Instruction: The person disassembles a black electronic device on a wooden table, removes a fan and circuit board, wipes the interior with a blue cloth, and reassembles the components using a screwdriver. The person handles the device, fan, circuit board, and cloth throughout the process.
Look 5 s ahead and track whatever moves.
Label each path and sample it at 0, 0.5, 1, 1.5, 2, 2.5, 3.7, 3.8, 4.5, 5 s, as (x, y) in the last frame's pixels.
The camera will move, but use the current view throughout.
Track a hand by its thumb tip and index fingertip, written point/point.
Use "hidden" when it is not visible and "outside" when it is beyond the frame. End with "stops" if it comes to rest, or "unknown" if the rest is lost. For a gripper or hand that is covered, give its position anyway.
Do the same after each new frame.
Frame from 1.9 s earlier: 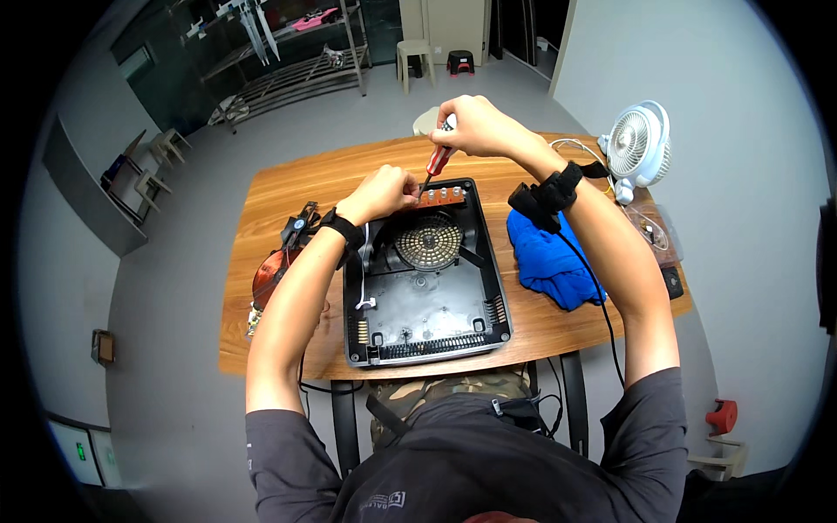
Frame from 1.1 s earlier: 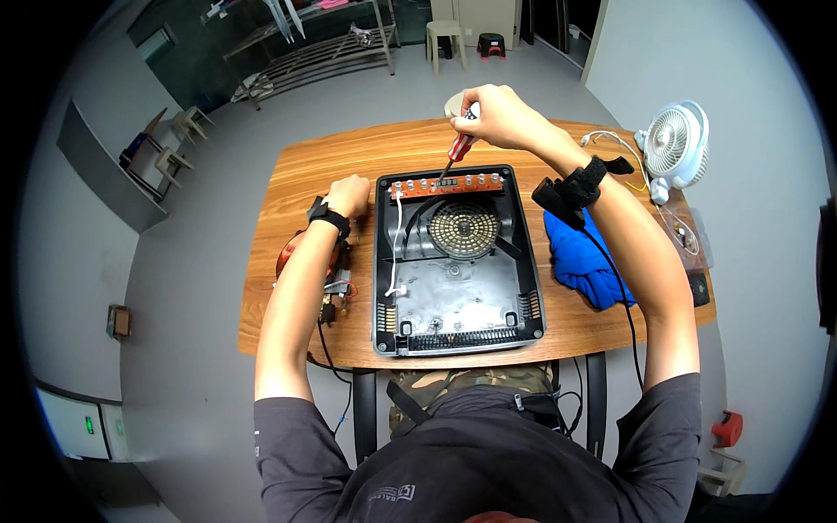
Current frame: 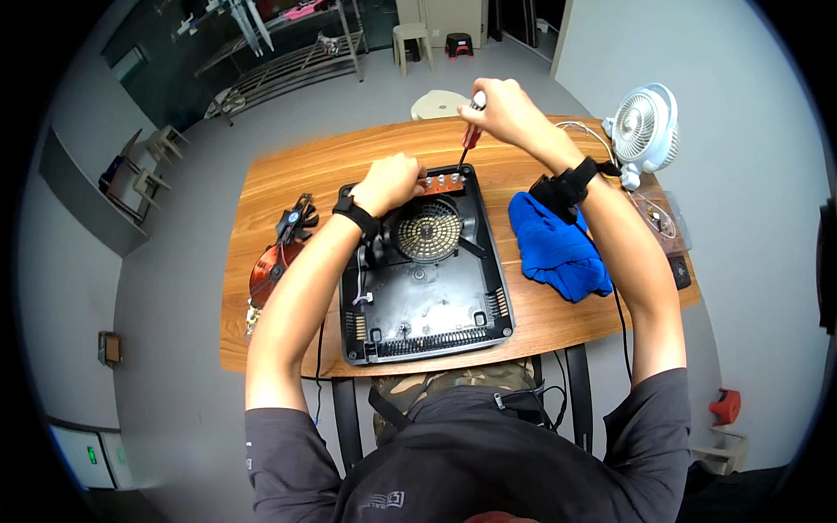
red-handled screwdriver: (472, 135) (465, 141) (461, 144) (454, 140) stops
right hand: (462, 106)/(480, 102) (453, 116)/(468, 112) (450, 123)/(462, 116) (432, 119)/(454, 113) (424, 113)/(449, 108) (429, 116)/(438, 109) (426, 112)/(434, 106) (429, 108)/(436, 98) (432, 121)/(440, 112) (440, 115)/(446, 101)

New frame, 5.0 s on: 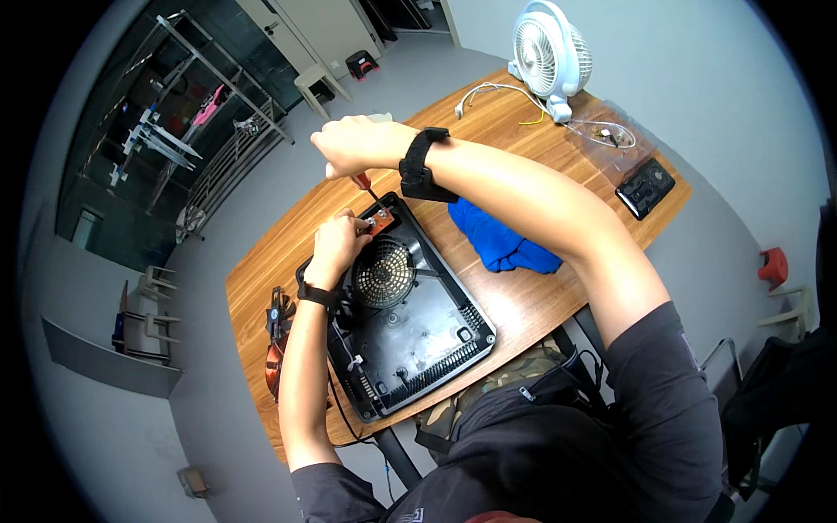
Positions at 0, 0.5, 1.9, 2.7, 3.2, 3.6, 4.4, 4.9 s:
red-handled screwdriver: (361, 180) (360, 182) (360, 181) (363, 179) (326, 194) (298, 224) (317, 197) (416, 164)
left hand: (369, 240)/(366, 227) (369, 240)/(366, 228) (368, 242)/(366, 228) (368, 238)/(365, 225) (340, 240)/(335, 228) (323, 263)/(315, 262) (294, 295)/(291, 289) (305, 293)/(298, 288)
right hand: (334, 167)/(335, 150) (334, 176)/(336, 163) (336, 175)/(345, 167) (341, 167)/(351, 157) (307, 178)/(317, 160) (279, 208)/(284, 186) (298, 179)/(308, 155) (385, 151)/(407, 129)

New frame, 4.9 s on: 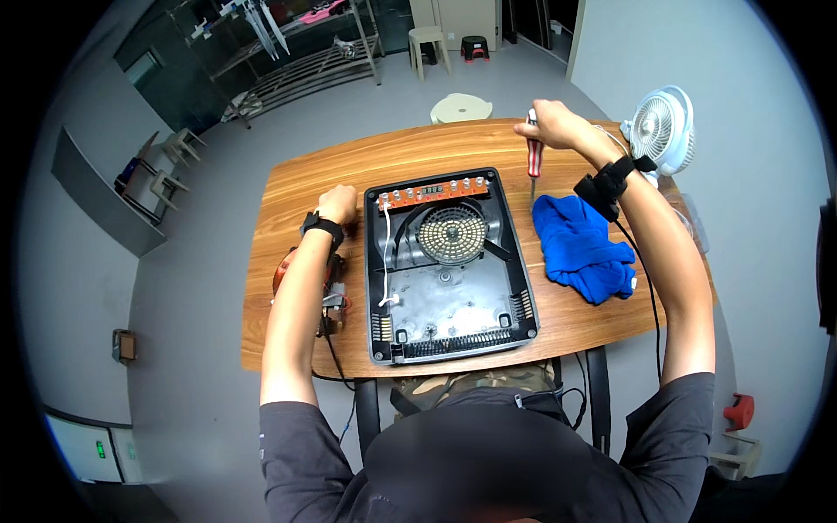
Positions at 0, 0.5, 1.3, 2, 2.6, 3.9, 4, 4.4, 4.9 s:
red-handled screwdriver: (534, 157) (543, 199) (532, 222) (523, 216) stops
narrow orange circuit board: (434, 192) (434, 192) (432, 191) (428, 185) (342, 172) (333, 200) (333, 199) (334, 195) (324, 192)
left hand: (352, 215)/(348, 207) (347, 212)/(344, 208) (400, 216)/(400, 191) (383, 206)/(389, 187) (291, 204)/(298, 182) (303, 215)/(306, 200) (302, 215)/(305, 200) (303, 209)/(302, 193) (373, 228)/(372, 199)
right hand: (512, 132)/(536, 126) (521, 173)/(547, 179) (509, 196)/(529, 197) (467, 198)/(465, 174) (388, 186)/(393, 162) (365, 197)/(364, 181) (365, 197)/(365, 182) (369, 178)/(366, 162) (471, 159)/(476, 150)

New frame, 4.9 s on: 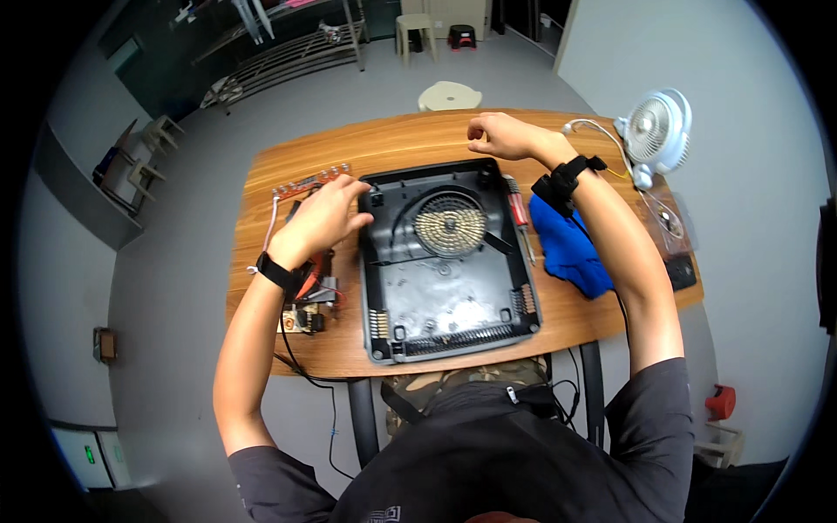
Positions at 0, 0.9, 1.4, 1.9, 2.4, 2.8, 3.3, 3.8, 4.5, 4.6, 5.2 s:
blue cloth: (569, 252) (574, 260) (566, 203) (491, 196) (493, 193) (493, 197) (492, 201) (491, 198) (494, 196) (494, 195) (504, 206)
left hand: (368, 219)/(366, 188) (437, 317)/(448, 246) (439, 324)/(454, 244) (439, 330)/(455, 249) (439, 329)/(454, 248) (436, 331)/(453, 250) (440, 321)/(455, 248) (424, 282)/(425, 220) (426, 289)/(432, 231) stops
right hand: (471, 149)/(474, 140) (557, 283)/(545, 235) (543, 185)/(531, 153) (465, 209)/(466, 174) (461, 203)/(466, 178) (460, 206)/(461, 178) (461, 204)/(463, 180) (463, 211)/(461, 178) (466, 203)/(459, 179) (469, 200)/(461, 176) (485, 219)/(494, 196)

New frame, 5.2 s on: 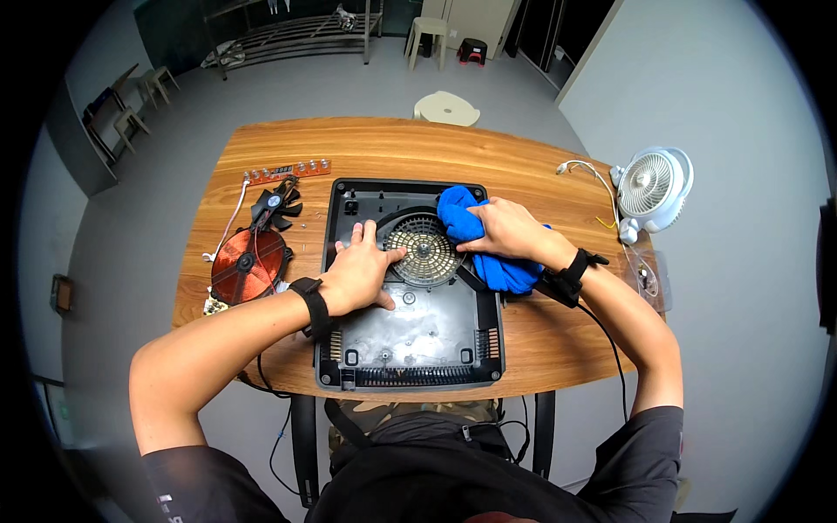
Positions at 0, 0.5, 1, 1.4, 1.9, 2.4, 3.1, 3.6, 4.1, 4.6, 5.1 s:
blue cloth: (487, 241) (490, 242) (439, 215) (456, 222) (378, 204) (380, 206) (389, 207) (383, 210) (403, 192) (405, 206) (415, 221)
left hand: (387, 312)/(403, 251) (389, 312)/(404, 252) (389, 310)/(405, 251) (392, 310)/(410, 251) (395, 309)/(407, 255) (394, 310)/(405, 256) (394, 308)/(404, 255) (394, 310)/(404, 256) (392, 309)/(407, 251) (392, 308)/(405, 251) (385, 307)/(386, 250)
right hand: (462, 248)/(475, 225) (461, 234)/(475, 217) (419, 233)/(412, 204) (433, 222)/(435, 197) (355, 226)/(335, 189) (355, 228)/(357, 197) (353, 226)/(362, 202) (361, 237)/(351, 212) (382, 193)/(378, 166) (398, 220)/(386, 202) (416, 274)/(396, 213)

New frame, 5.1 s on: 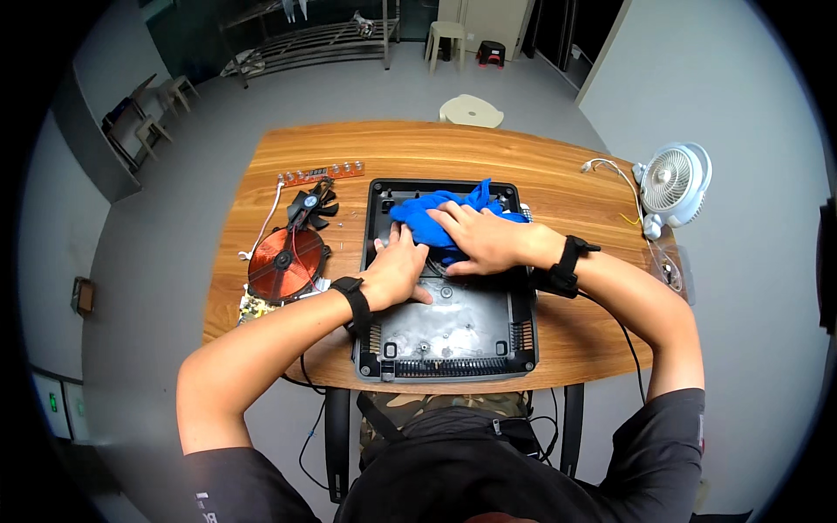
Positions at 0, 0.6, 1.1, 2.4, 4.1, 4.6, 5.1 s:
blue cloth: (450, 218) (459, 245) (450, 237) (405, 297) (476, 341) (514, 297) (511, 315)
left hand: (420, 302)/(421, 247) (417, 302)/(428, 242) (380, 297)/(384, 232) (374, 276)/(395, 234) (373, 282)/(402, 228) stops
right hand: (451, 269)/(432, 211) (481, 271)/(460, 251) (475, 245)/(451, 231) (420, 320)/(384, 308) (502, 364)/(486, 356) (514, 315)/(518, 311) (521, 332)/(516, 323)

